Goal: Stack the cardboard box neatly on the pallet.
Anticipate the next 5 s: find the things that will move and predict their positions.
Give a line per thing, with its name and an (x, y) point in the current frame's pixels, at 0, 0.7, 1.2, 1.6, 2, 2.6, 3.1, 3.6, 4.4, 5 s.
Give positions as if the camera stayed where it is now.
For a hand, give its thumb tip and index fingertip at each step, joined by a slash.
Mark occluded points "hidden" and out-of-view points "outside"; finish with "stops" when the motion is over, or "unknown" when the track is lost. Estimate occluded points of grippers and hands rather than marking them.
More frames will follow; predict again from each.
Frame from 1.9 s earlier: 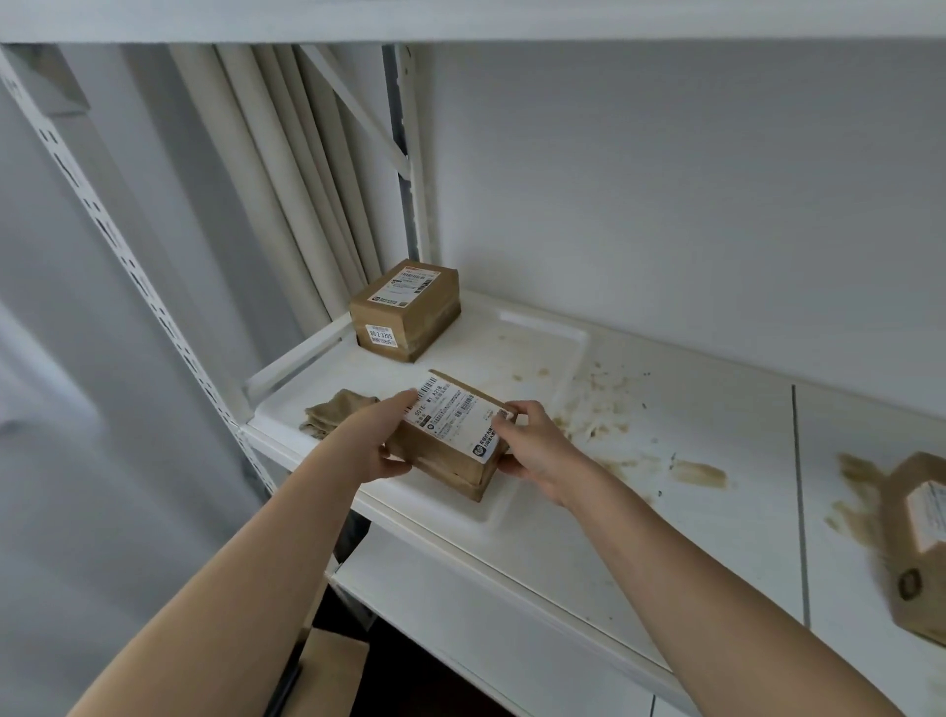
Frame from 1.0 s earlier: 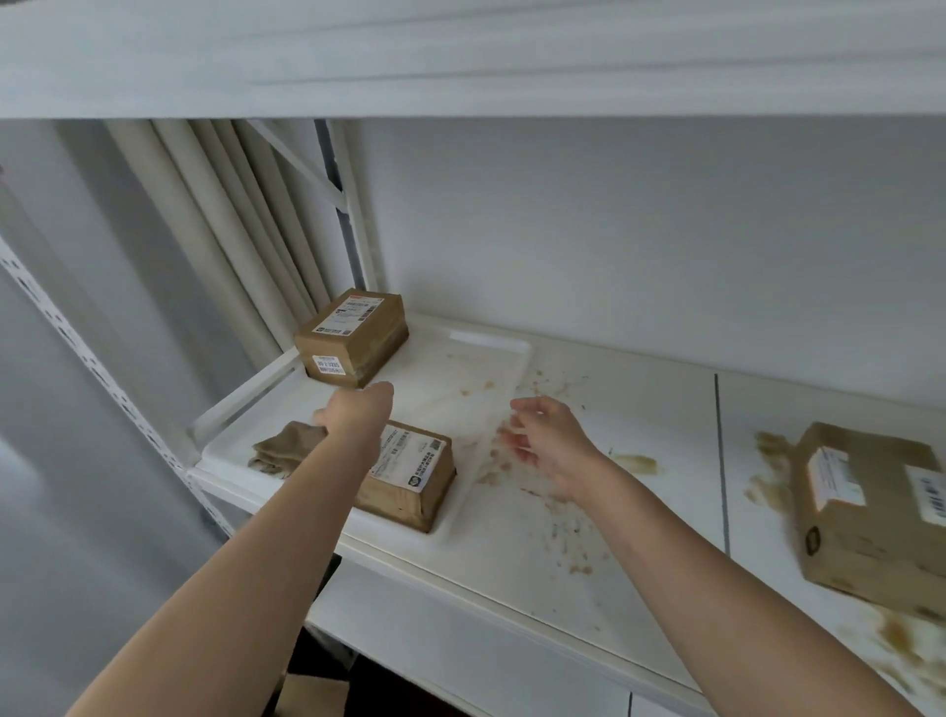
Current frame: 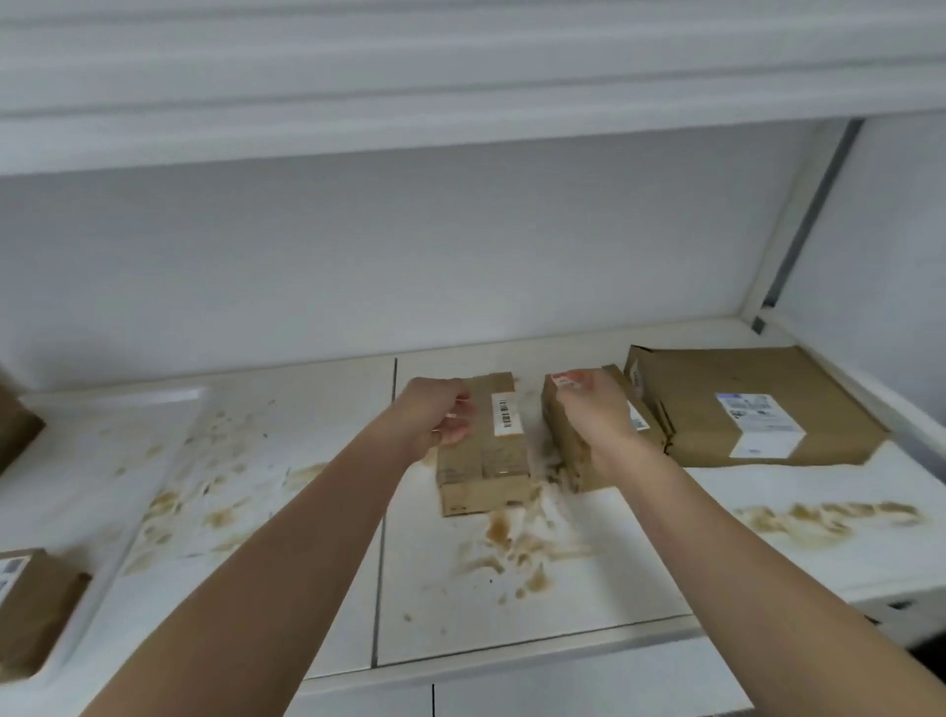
small cardboard box with red-cornered white label: (588, 429) (612, 425) (616, 364) (606, 349) (612, 360) (635, 360) (630, 443) (626, 480) (622, 352) (523, 398)
left hand: (470, 392)/(477, 401) (592, 396)/(593, 403) (595, 337)/(591, 349) (574, 327)/(580, 330) (543, 312)/(562, 344) (556, 310)/(579, 346) (604, 373)/(611, 417) (611, 459)/(612, 457) (590, 329)/(573, 344) (447, 315)/(460, 377)
right hand: (563, 391)/(565, 375) (642, 421)/(640, 399) (650, 346)/(642, 327) (634, 356)/(638, 309) (660, 307)/(644, 334) (690, 300)/(666, 317) (651, 429)/(647, 396) (655, 485)/(643, 433) (676, 288)/(641, 314) (548, 298)/(561, 342)

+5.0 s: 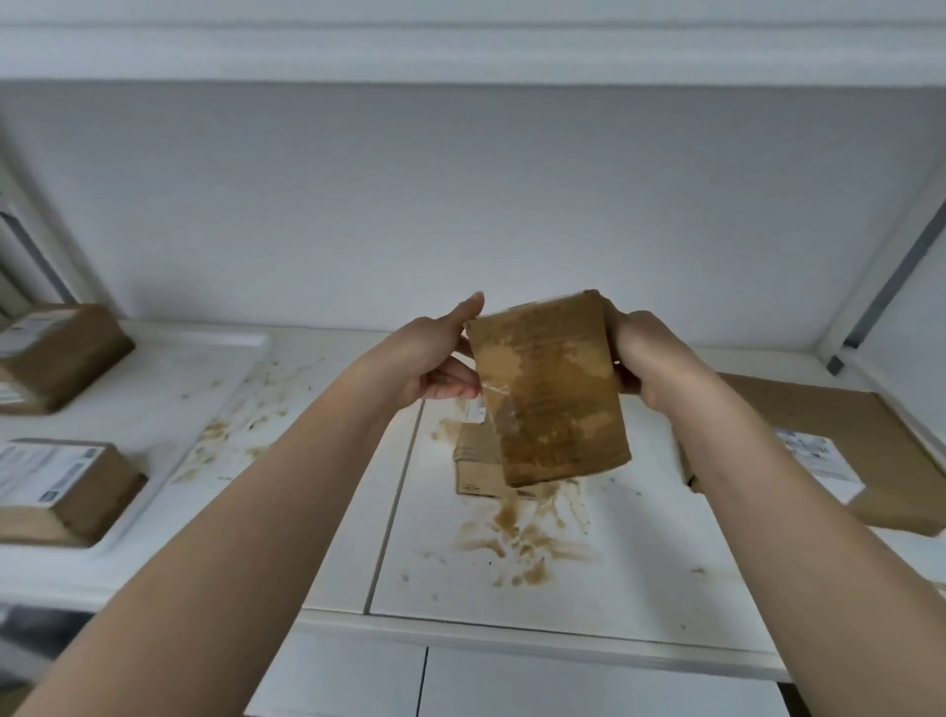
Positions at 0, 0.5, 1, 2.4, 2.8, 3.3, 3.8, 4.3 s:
small cardboard box with red-cornered white label: (548, 389) (343, 363) (224, 371) (52, 436) stops
taped cardboard box with Mi logo: (477, 455) (477, 455) (477, 455) (477, 455) (477, 455) (477, 455) (500, 428) (504, 430)
left hand: (483, 293)/(488, 357) (255, 301)/(279, 334) (110, 315)/(131, 351) outside outside (267, 315)/(262, 311) (458, 394)/(451, 403) (479, 405)/(470, 426)
right hand: (589, 292)/(595, 338) (368, 286)/(374, 330) (197, 326)/(214, 321) (28, 380)/(37, 371) (51, 368)/(69, 359) (308, 346)/(313, 341) (529, 406)/(544, 389) (533, 437)/(550, 413)

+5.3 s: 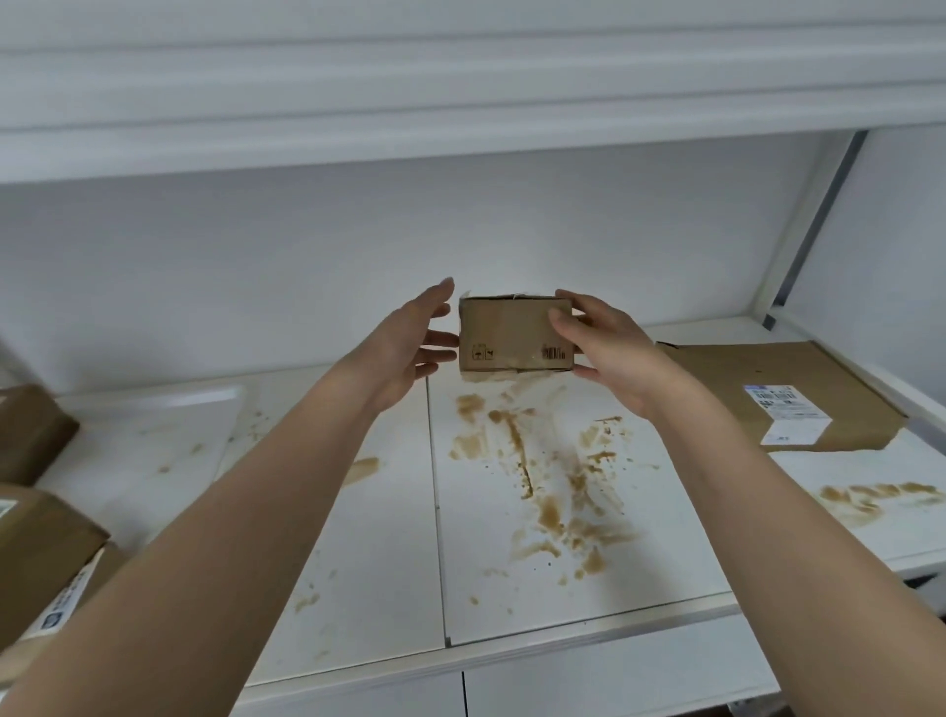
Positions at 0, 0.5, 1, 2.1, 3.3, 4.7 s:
taped cardboard box with Mi logo: (516, 334) (476, 383) (422, 385) (433, 453) (409, 379) (346, 390)
left hand: (453, 283)/(459, 314) (423, 276)/(436, 314) (380, 359)/(389, 379) (392, 435)/(393, 444) (325, 273)/(348, 315) (287, 342)/(291, 379)
right hand: (549, 309)/(549, 294) (539, 324)/(530, 356) (444, 390)/(433, 360) (437, 423)/(434, 432) (454, 309)/(449, 332) (341, 311)/(359, 335)

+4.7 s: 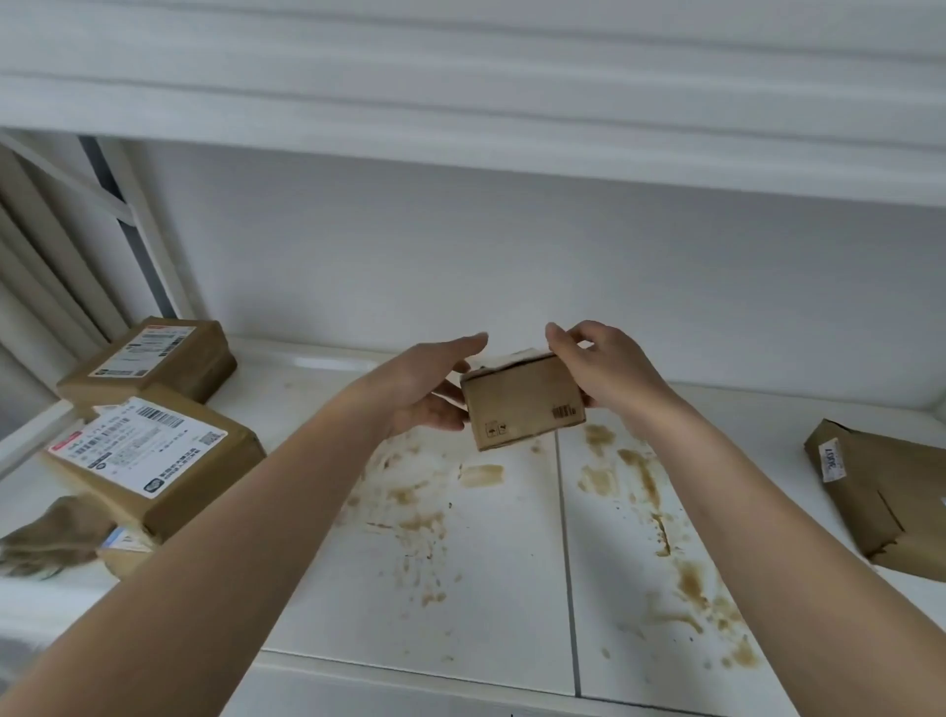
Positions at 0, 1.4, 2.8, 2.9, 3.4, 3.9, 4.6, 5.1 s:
taped cardboard box with Mi logo: (522, 399) (171, 395) (130, 391) stops
large flat cardboard box: (887, 498) (887, 498) (887, 498) (887, 498) (887, 498) (887, 498) outside outside
left hand: (492, 342)/(477, 377) (66, 377)/(39, 398) (526, 328)/(509, 346) (603, 345)/(577, 363) (903, 424)/(889, 450) outside/(942, 505) (944, 503)/(910, 513) outside/(887, 409)
right hand: (548, 322)/(550, 348) (209, 356)/(204, 335) (541, 360)/(539, 364) (616, 363)/(617, 374) outside/(912, 439) outside outside outside

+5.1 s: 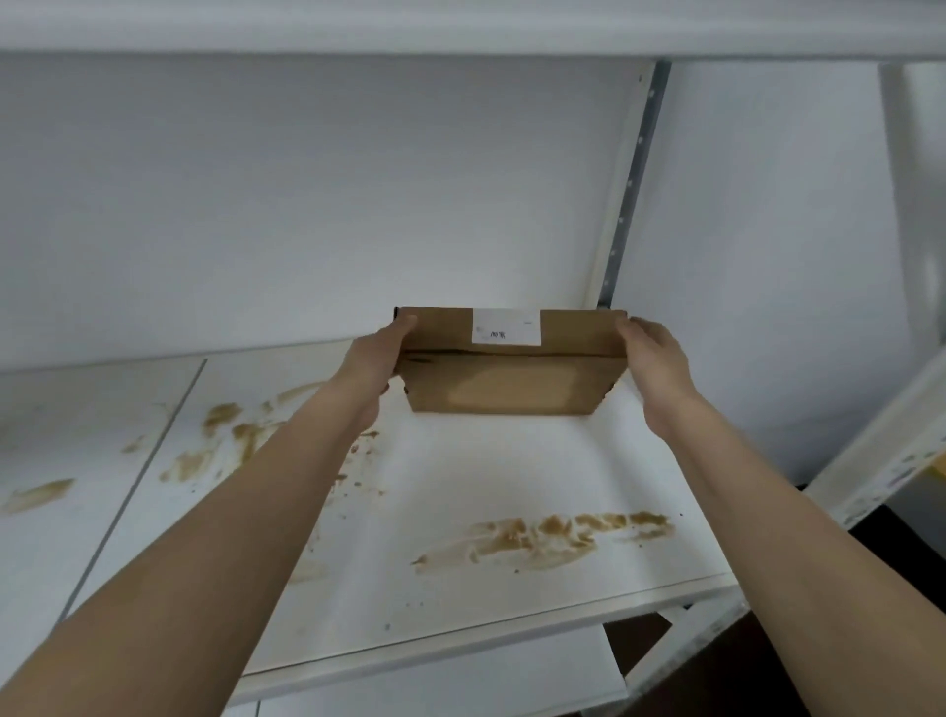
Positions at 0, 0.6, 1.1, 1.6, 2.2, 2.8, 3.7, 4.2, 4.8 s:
large flat cardboard box: (510, 359) (512, 402) (516, 412) (497, 410) (419, 372) (328, 379) (255, 431) (126, 506) (31, 522)
left hand: (417, 310)/(406, 330) (419, 348)/(408, 347) (416, 350)/(415, 369) (372, 335)/(372, 374) (272, 340)/(277, 351) (126, 493)/(157, 413) outside/(40, 509) outside outside
right hand: (624, 316)/(627, 313) (614, 345)/(616, 332) (624, 341)/(620, 337) (622, 332)/(603, 360) (540, 313)/(538, 339) (444, 410)/(444, 390) (390, 385)/(378, 402) (222, 431)/(201, 439) (31, 464)/(18, 452)

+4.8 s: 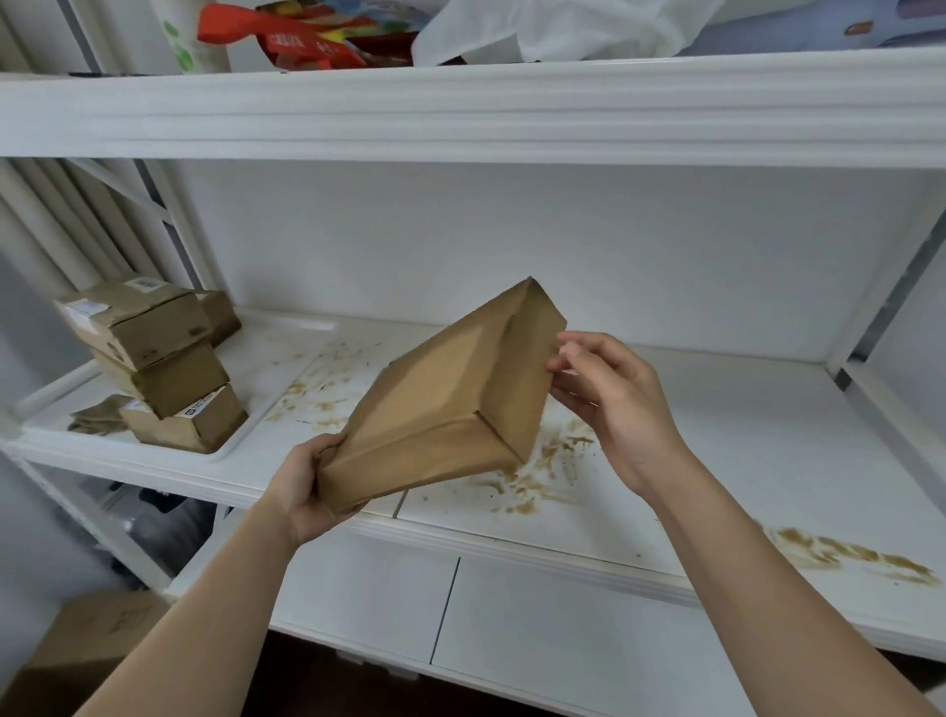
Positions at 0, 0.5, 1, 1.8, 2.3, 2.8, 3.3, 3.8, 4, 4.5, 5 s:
large flat cardboard box: (448, 399) (470, 398) (408, 297) (329, 295) (291, 289) (262, 266) (195, 241) (181, 245) (189, 257) (205, 284) (208, 294)
left hand: (352, 439)/(362, 442) (340, 366)/(357, 366) (347, 320)/(359, 327) (314, 296)/(316, 296) (282, 277)/(282, 307) (189, 228)/(178, 232) (100, 213)/(106, 217) (70, 200)/(104, 227) (77, 218)/(123, 249) (112, 257)/(142, 281) (121, 268)/(156, 303)
right hand: (565, 348)/(551, 342) (559, 396)/(547, 403) (433, 313)/(470, 286) (391, 340)/(416, 285) (328, 310)/(351, 320) (310, 274)/(314, 275) (265, 235)/(266, 238) (253, 232)/(271, 250) (269, 243)/(271, 264) (286, 281)/(295, 309) (305, 299)/(318, 325)

